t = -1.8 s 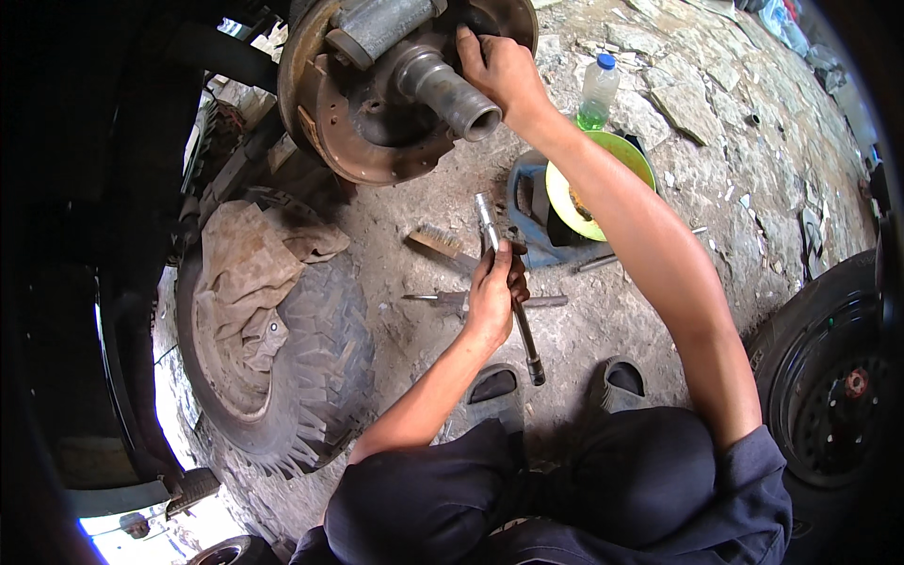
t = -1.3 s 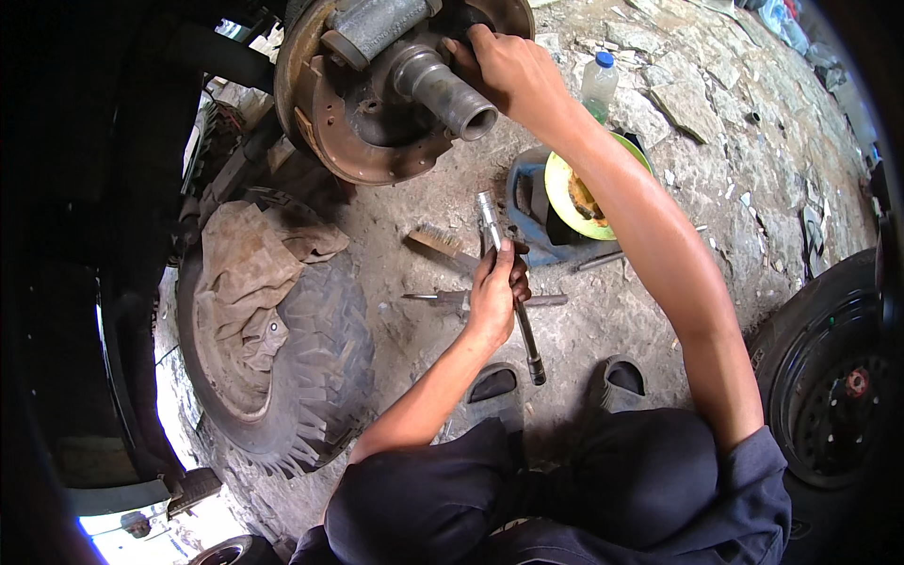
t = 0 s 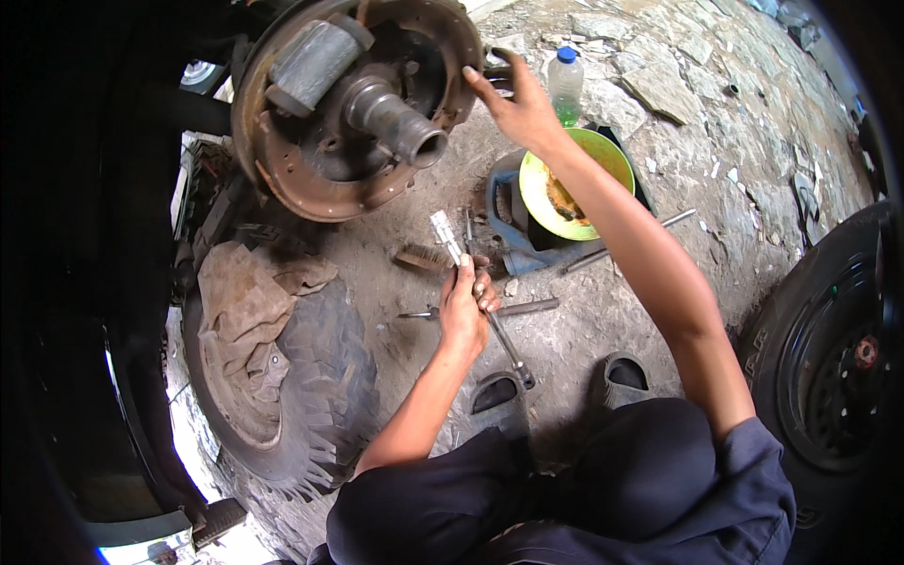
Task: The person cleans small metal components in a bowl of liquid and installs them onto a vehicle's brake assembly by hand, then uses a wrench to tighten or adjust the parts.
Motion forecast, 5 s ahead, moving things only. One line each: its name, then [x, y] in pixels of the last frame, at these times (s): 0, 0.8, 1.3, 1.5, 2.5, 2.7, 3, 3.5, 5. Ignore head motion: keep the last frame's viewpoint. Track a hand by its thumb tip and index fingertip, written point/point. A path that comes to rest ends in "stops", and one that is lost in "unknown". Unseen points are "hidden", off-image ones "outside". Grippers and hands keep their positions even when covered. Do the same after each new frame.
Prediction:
long chrome socket wrench: [483, 301] [519, 172] [520, 144] [511, 141] [522, 145] [517, 140] [517, 138] [518, 136] [501, 123]
left hand: [463, 256]/[484, 263] [458, 120]/[495, 123] [442, 90]/[491, 77] [440, 91]/[488, 76] [457, 93]/[486, 91] [457, 90]/[486, 90] [460, 96]/[492, 94] [464, 96]/[500, 90] [468, 85]/[490, 93]
right hand: [467, 73]/[490, 57] [587, 249]/[586, 211] [613, 252]/[587, 179] [599, 236]/[576, 175] [583, 193]/[580, 218] [591, 192]/[581, 216] [584, 206]/[593, 182] [582, 193]/[582, 192] [565, 170]/[586, 202]

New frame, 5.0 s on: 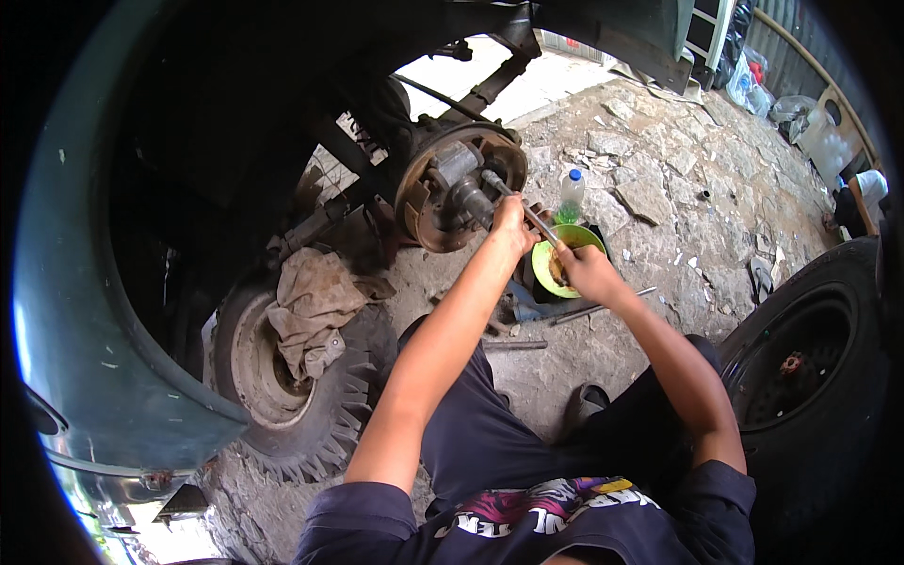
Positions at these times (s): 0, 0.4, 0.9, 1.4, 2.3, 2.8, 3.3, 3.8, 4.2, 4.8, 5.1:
long chrome socket wrench: [530, 215] [526, 223] [532, 222] [535, 220] [531, 222] [530, 218] [538, 219] [550, 237] [538, 251] [526, 243] [532, 240]
left hand: [514, 187]/[526, 195] [515, 184]/[527, 194] [518, 188]/[527, 202] [523, 186]/[528, 202] [517, 192]/[521, 204] [515, 189]/[518, 200] [515, 196]/[523, 199] [522, 222]/[538, 225] [505, 227]/[523, 230] [495, 225]/[514, 225] [498, 224]/[515, 225]
right hand: [562, 245]/[571, 266] [562, 247]/[571, 272] [564, 241]/[569, 268] [556, 252]/[572, 264] [546, 259]/[559, 269] [554, 246]/[559, 270] [554, 244]/[560, 275] [573, 278]/[578, 280] [556, 292]/[557, 286] [537, 263]/[542, 294] [545, 255]/[553, 285]

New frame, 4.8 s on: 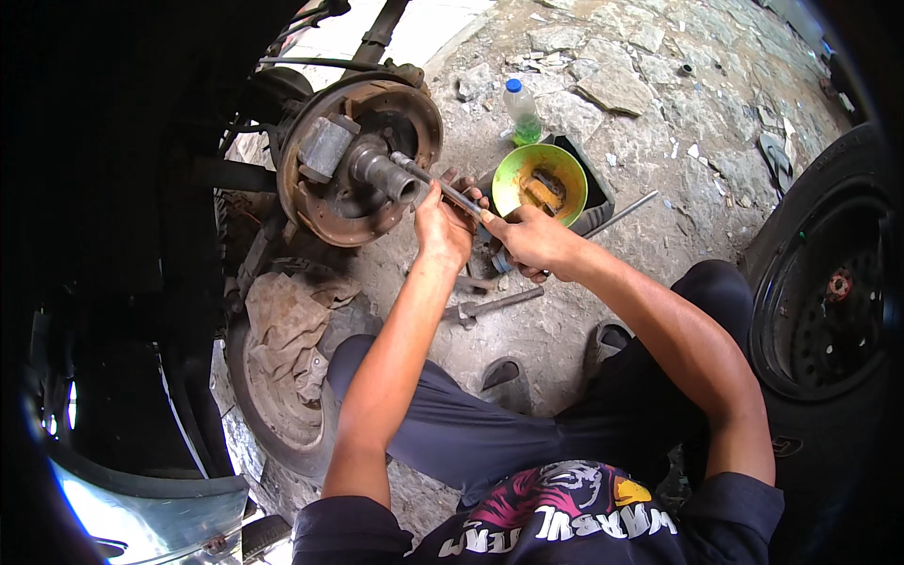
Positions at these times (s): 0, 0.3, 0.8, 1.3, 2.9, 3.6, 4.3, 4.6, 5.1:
long chrome socket wrench: [459, 198] [465, 192] [478, 202] [527, 255] [537, 271] stops
small flat metal locking plate: hidden hidden hidden hidden [521, 179] [471, 223] [463, 243] [461, 243] [463, 226]
left hand: [430, 180]/[455, 171] [434, 177]/[456, 171] [467, 199]/[486, 201] [473, 237]/[483, 251] [462, 245]/[468, 247] [371, 219]/[330, 224] [399, 245]/[374, 235] [442, 245]/[445, 241] [361, 233]/[321, 241]
right hand: [486, 215]/[506, 250] [495, 201]/[518, 235] [530, 266]/[536, 264] [586, 279]/[589, 272] [531, 185]/[535, 178] [480, 230]/[489, 223] [476, 248]/[486, 243] [475, 245]/[484, 234] [483, 235]/[487, 219]

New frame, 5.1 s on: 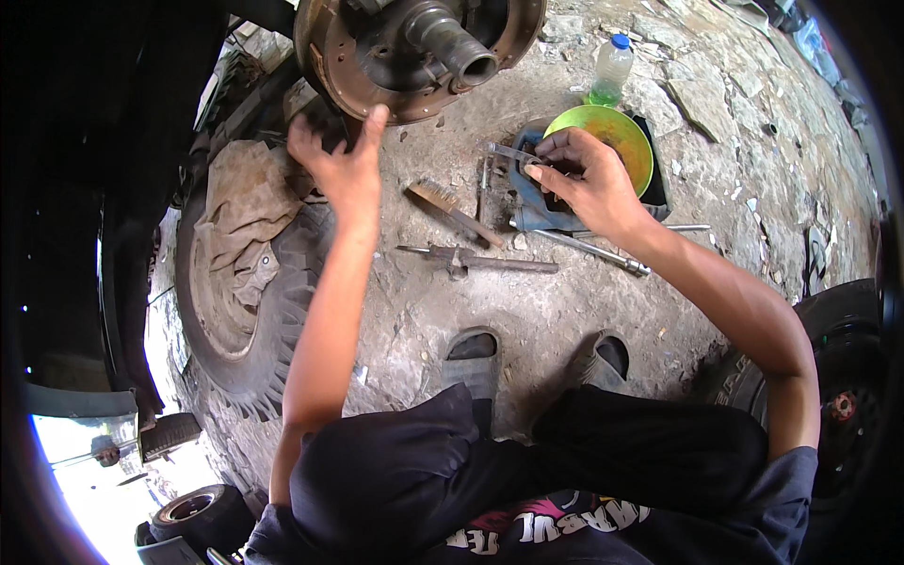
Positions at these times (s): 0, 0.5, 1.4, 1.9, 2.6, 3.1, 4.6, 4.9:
small flat metal locking plate: [513, 154] [530, 184] [519, 172] [493, 185] [485, 181] [480, 179] [393, 67] [391, 58]
small dark metal bracket: hidden hidden hidden hidden [537, 177] [501, 218] [499, 147] [438, 105]
left hand: [381, 110]/[323, 108] [363, 77]/[325, 67] [389, 124]/[365, 130] [466, 188]/[464, 181] [481, 196]/[492, 191] [483, 197]/[487, 190] [406, 74]/[401, 75] [402, 65]/[396, 67]
right hand: [534, 174]/[546, 158] [548, 198]/[555, 183] [545, 191]/[554, 179] [519, 202]/[526, 193] [535, 177]/[534, 181] [511, 230]/[517, 228] [507, 149]/[511, 159] [445, 120]/[446, 124]

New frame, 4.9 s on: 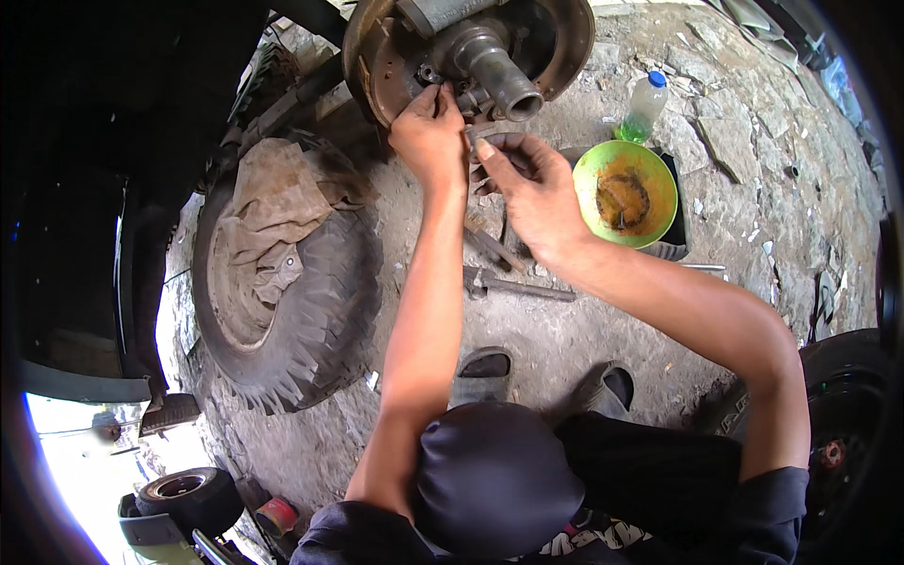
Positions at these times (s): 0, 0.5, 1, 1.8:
small dark metal bracket: [479, 134] [432, 82] [442, 77] hidden
left hand: [444, 87]/[438, 87] [458, 98]/[451, 104] [467, 95]/[457, 94] [340, 109]/[323, 96]
right hand: [486, 150]/[484, 153] [458, 102]/[458, 88] [466, 86]/[466, 87] [446, 82]/[452, 76]

